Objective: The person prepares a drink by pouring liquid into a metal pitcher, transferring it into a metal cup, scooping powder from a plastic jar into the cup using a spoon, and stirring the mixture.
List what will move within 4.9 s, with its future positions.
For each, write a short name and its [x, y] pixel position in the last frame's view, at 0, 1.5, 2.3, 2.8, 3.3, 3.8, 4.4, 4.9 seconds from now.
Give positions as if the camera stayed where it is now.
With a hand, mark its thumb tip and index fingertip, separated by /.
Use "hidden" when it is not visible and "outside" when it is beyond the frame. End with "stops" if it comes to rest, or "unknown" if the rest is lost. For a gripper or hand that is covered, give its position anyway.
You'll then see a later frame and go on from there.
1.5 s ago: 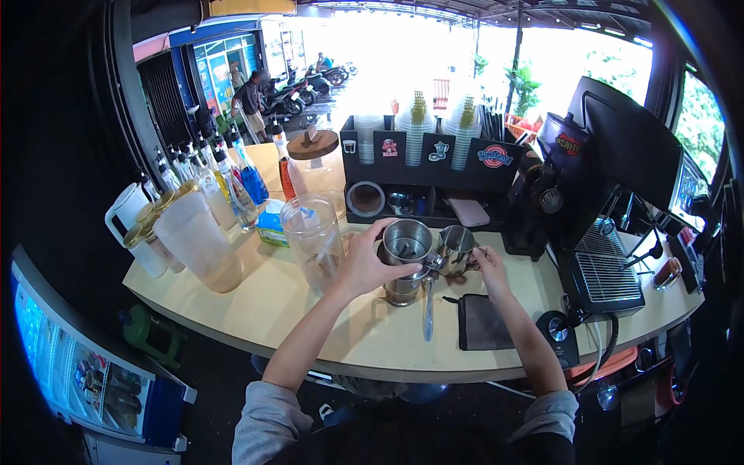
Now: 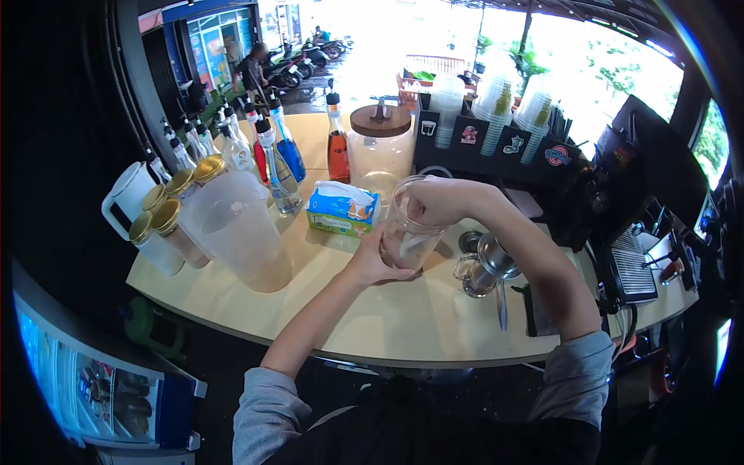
white plastic spoon: [409, 244] hidden hidden hidden [426, 228] [423, 225] [430, 196] [481, 184]
left hand: [414, 276]/[403, 222] [412, 281]/[400, 221] [413, 281]/[400, 221] [412, 280]/[398, 220] [414, 279]/[399, 220] [414, 277]/[397, 224] [412, 274]/[389, 221] [408, 248]/[368, 206]
right hand: [417, 225]/[418, 222] [412, 254]/[423, 240] [419, 245]/[422, 234] [430, 231]/[421, 228] [450, 228]/[439, 220] [442, 221]/[431, 213] [450, 203]/[441, 194] [504, 193]/[497, 188]

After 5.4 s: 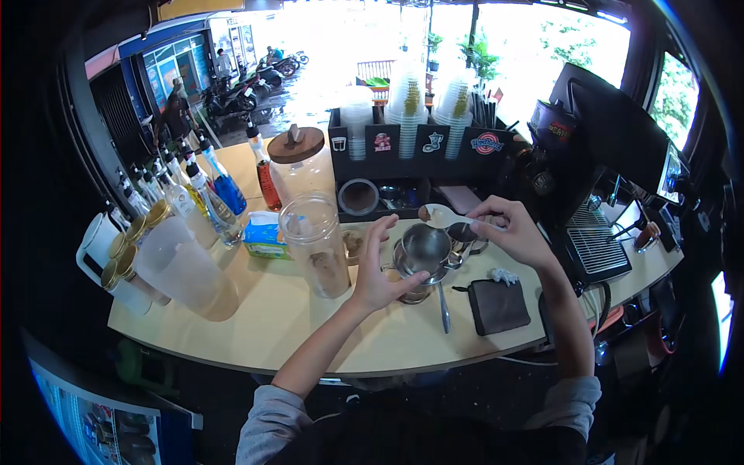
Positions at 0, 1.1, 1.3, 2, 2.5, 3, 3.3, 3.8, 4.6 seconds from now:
white plastic spoon: [451, 217] [465, 229] [466, 233] [456, 246] [454, 248] [448, 244] [383, 207] [316, 221] [331, 259]
left hand: [421, 272]/[394, 219] [430, 281]/[408, 232] [430, 281]/[409, 232] [430, 281]/[408, 233] [431, 281]/[408, 232] [423, 281]/[401, 224] [374, 276]/[353, 233] [311, 289]/[294, 257] [424, 273]/[398, 221]
right hand: [473, 228]/[470, 221] [482, 241]/[479, 229] [484, 245]/[481, 234] [478, 258]/[473, 245] [478, 262]/[470, 249] [472, 261]/[462, 250] [421, 222]/[408, 213] [320, 215]/[311, 220] [480, 217]/[479, 204]

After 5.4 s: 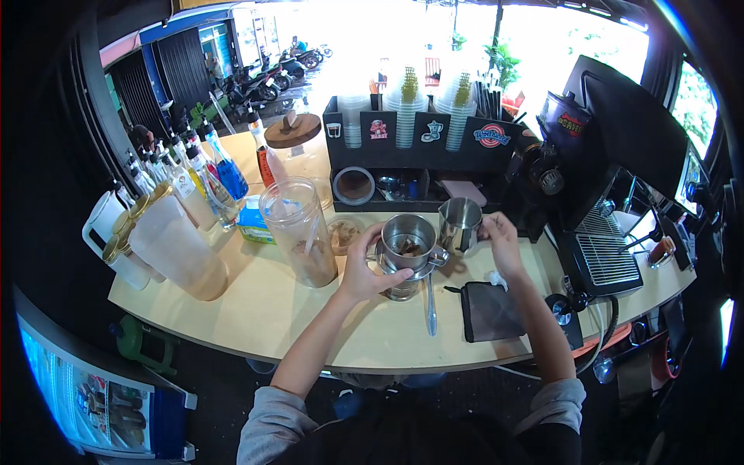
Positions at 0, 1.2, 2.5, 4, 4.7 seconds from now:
small steel pitcher: [460, 223] [441, 202] [438, 203] [441, 197] [436, 193]
right hand: [484, 217]/[482, 226] [457, 173]/[476, 175] [446, 180]/[467, 177] [447, 177]/[469, 173] [444, 171]/[463, 169]

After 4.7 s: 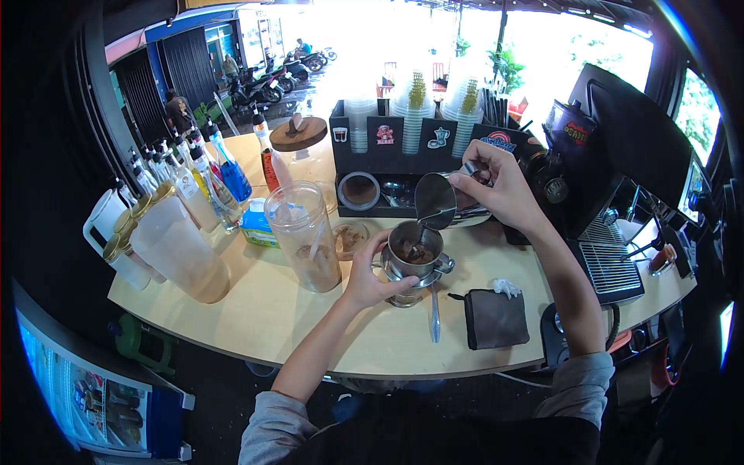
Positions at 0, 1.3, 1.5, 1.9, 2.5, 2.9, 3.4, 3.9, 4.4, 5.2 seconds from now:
small steel pitcher: [445, 201] [448, 205] [457, 207] [473, 218] [455, 236] [455, 223] stops
metal spoon: [435, 314] [435, 314] [435, 314] [435, 314] [435, 314] [437, 315] [461, 279] [503, 208] [447, 239] [446, 250]
right hand: [453, 179]/[472, 177] [451, 181]/[472, 178] [461, 185]/[481, 184] [486, 193]/[497, 201] [472, 230]/[473, 233] [445, 311]/[436, 302] [461, 282]/[461, 283] [521, 202]/[511, 202] [447, 242]/[441, 235] [439, 257]/[437, 245]

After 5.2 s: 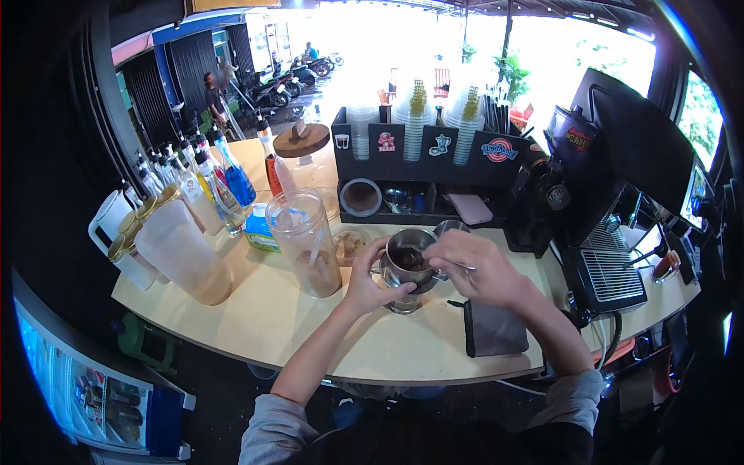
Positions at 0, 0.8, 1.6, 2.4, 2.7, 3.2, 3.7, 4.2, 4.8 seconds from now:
metal spoon: [439, 258] [440, 264] [442, 267] [441, 266] [435, 265] [435, 267] [435, 267] [434, 273] [429, 257]
left hand: [412, 287]/[398, 242] [412, 287]/[398, 243] [411, 287]/[398, 242] [412, 286]/[398, 242] [412, 287]/[399, 242] [412, 286]/[398, 242] [412, 287]/[399, 243] [417, 289]/[409, 238] [419, 291]/[413, 238]

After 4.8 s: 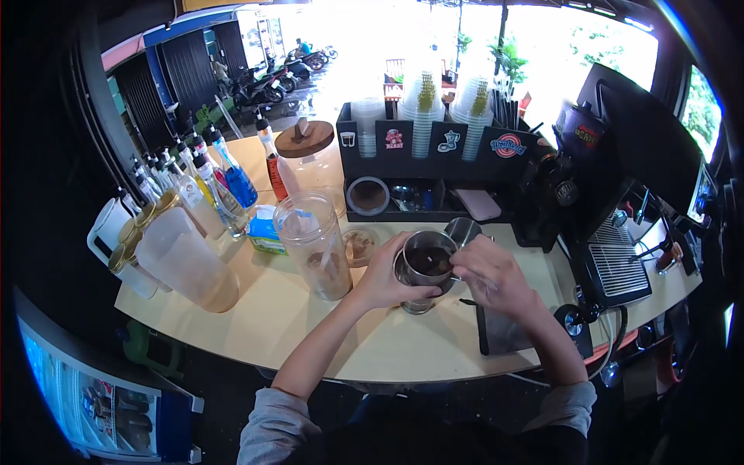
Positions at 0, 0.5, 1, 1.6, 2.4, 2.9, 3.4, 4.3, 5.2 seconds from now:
steel filter cup: [427, 259] [427, 258] [422, 259] [419, 254] [411, 256] [411, 253] [411, 253] [408, 254] [413, 244]
metal spoon: [456, 269] [452, 261] [456, 262] [451, 256] [440, 257] [439, 253] [437, 252] [427, 260] [438, 259]
left hand: [435, 294]/[427, 240] [437, 291]/[424, 235] [439, 292]/[411, 237] [418, 281]/[396, 218] [422, 287]/[402, 229] [414, 290]/[401, 233] [415, 288]/[402, 233] [426, 279]/[406, 232] [424, 276]/[409, 217]
right hand: [449, 273]/[452, 262] [445, 267]/[448, 256] [451, 269]/[450, 258] [449, 265]/[448, 254] [440, 263]/[435, 253] [437, 264]/[435, 249] [437, 260]/[436, 245] [422, 270]/[428, 260] [441, 270]/[435, 255]

